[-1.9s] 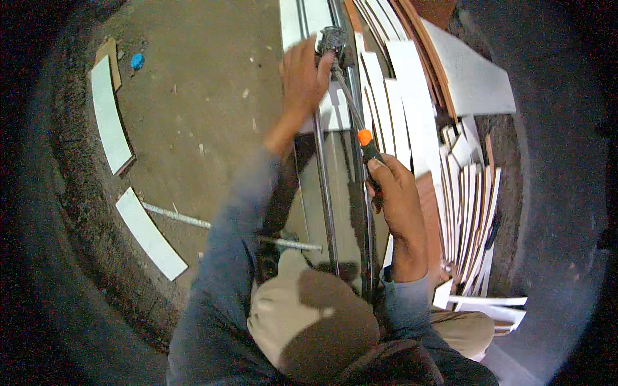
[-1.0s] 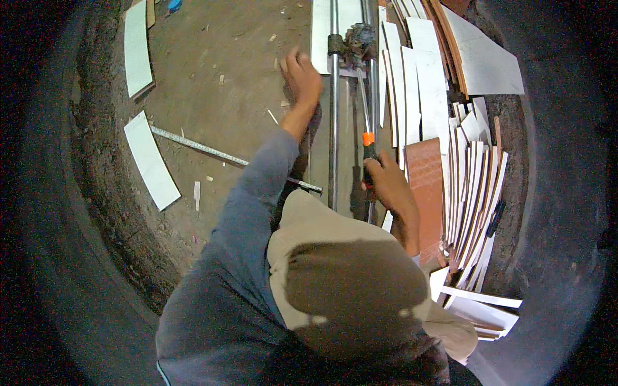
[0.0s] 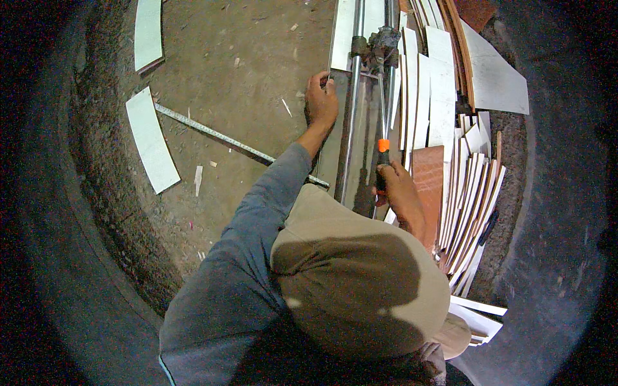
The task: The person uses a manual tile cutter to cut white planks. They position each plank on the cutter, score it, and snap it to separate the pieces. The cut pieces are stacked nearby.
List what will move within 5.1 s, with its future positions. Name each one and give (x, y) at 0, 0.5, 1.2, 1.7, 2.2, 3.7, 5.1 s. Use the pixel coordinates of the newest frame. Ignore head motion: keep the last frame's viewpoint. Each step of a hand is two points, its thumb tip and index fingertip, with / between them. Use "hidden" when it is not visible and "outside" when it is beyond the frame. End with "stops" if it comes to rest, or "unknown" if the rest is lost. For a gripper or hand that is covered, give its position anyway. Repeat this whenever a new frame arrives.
tile cutter sliding handle with orange and black grip: (383, 148) (379, 147) (376, 150) (367, 158) (369, 129) outside outside
white tile plank: (363, 27) (360, 26) (357, 26) (352, 20) (350, 20) (340, 21) (340, 24)
left hand: (332, 81)/(325, 73) (343, 72)/(326, 58) (339, 72)/(325, 58) (336, 78)/(323, 59) stops
right hand: (377, 167)/(375, 170) (379, 159)/(378, 165) (375, 157)/(375, 164) (362, 167)/(365, 170) (365, 137)/(369, 143) outside outside

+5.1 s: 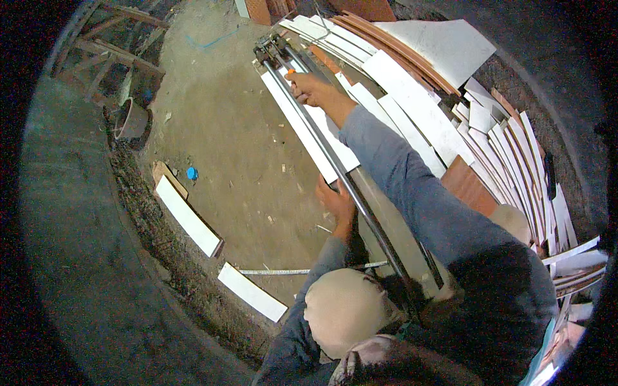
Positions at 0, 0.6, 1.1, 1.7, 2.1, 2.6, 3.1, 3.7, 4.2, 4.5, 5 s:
tile cutter sliding handle with orange and black grip: (292, 74) (293, 77) (298, 84) (277, 41) (277, 44) (287, 62) (293, 77) (294, 78) (294, 79) (290, 72) (291, 73)
right hand: (283, 76)/(288, 82) (291, 81)/(304, 88) (294, 89)/(306, 95) (262, 37)/(264, 42) (267, 41)/(272, 46) (286, 68)/(291, 75) (292, 82)/(303, 94) (292, 82)/(301, 91) (295, 81)/(303, 88) (289, 68)/(295, 73) (320, 70)/(319, 80)

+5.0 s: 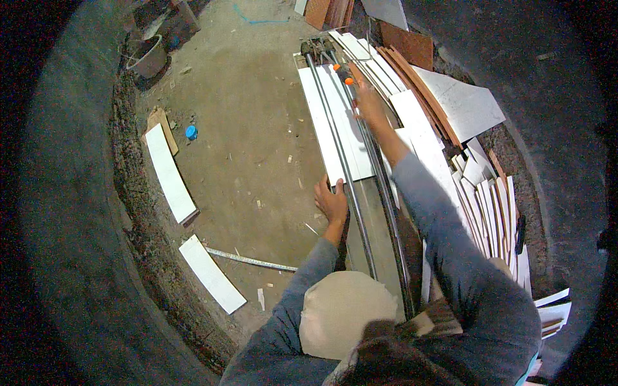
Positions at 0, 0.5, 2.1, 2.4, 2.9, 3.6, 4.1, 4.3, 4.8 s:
white tile plank: (337, 124) (340, 124) (347, 121) (347, 121) (347, 121) (347, 121) (347, 121) (347, 121) (354, 126)
left hand: (340, 182)/(326, 176) (325, 176)/(325, 177) (166, 193)/(167, 198) (176, 189)/(160, 195) (193, 186)/(167, 190) (191, 185)/(165, 190) (198, 194)/(167, 194) (225, 197)/(197, 190) (374, 160)/(360, 143)
right hand: (362, 84)/(354, 93) (340, 182)/(351, 171) (354, 194)/(361, 191) (357, 192)/(364, 191) (358, 194)/(364, 191) (357, 194)/(365, 191) (353, 196)/(362, 191) (347, 197)/(357, 191) (383, 165)/(385, 161)

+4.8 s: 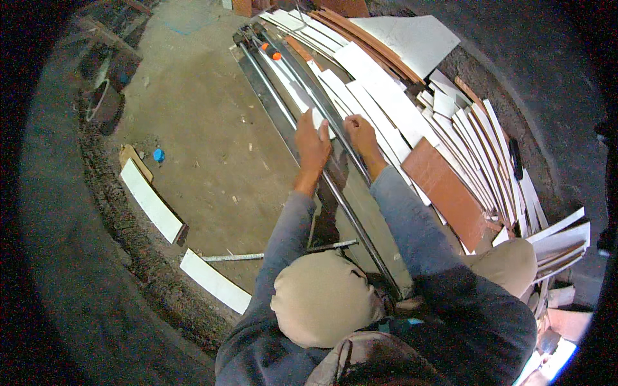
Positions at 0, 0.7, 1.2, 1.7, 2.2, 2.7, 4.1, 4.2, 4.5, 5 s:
white tile plank: (301, 95) (315, 91) (341, 114) stops
white tile plank with brown back: (447, 193) (447, 193) (447, 193) (447, 193) (445, 191) (442, 193) (268, 164) (269, 162) (278, 139) (287, 116)
left hand: (328, 121)/(311, 109) (327, 120)/(315, 110) (324, 122)/(314, 114) (319, 120)/(310, 113) (328, 177)/(322, 165) (374, 189)/(373, 179) (258, 187)/(244, 177) (260, 179)/(247, 169) (268, 151)/(259, 143) (269, 130)/(262, 122)
right hand: (344, 123)/(347, 119) (341, 134)/(340, 116) (377, 147)/(381, 127) (423, 155)/(421, 149) (452, 217)/(457, 200) (460, 228)/(460, 211) (349, 167)/(347, 153) (347, 171)/(346, 157) (342, 168)/(343, 150) (347, 131)/(335, 145)

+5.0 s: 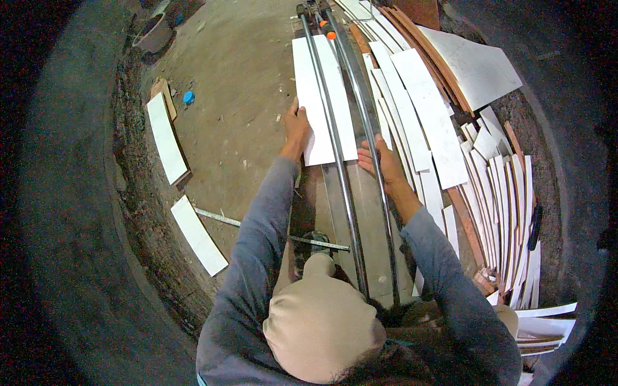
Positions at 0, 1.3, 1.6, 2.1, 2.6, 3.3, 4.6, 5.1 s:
white tile plank with brown back: (325, 99) (330, 83) stops
left hand: (303, 107)/(299, 96) (322, 143)/(315, 130) (322, 142)/(317, 129) (323, 142)/(316, 130) (323, 141)/(316, 129) (327, 141)/(315, 130) (331, 149)/(317, 139) (318, 95)/(311, 88)
right hand: (380, 134)/(363, 144) (362, 130)/(376, 132) (362, 132)/(372, 137) (363, 131)/(374, 133) (360, 131)/(370, 136) (361, 129)/(372, 134) (364, 127)/(372, 132) (351, 89)/(361, 86)

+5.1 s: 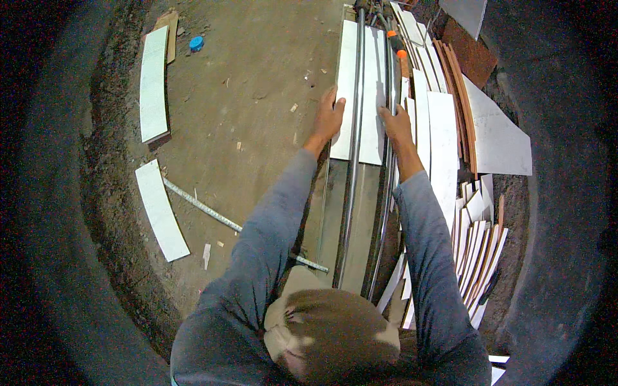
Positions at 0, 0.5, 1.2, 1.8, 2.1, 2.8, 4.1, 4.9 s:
white tile plank with brown back: (360, 92) (362, 94) (363, 97) (366, 97) (365, 96) (366, 95) (362, 108) (365, 94)
left hand: (344, 99)/(337, 87) (349, 70)/(339, 57) (347, 62)/(341, 52) (347, 62)/(341, 52) (347, 62)/(341, 52) (349, 60)/(342, 50) (333, 186)/(328, 166) (346, 111)/(335, 99)
right hand: (379, 107)/(387, 107) (381, 67)/(389, 64) (384, 62)/(393, 54) (386, 64)/(391, 64) (387, 62)/(394, 62) (386, 54)/(390, 54) (389, 55)/(391, 62) (388, 64)/(397, 54)

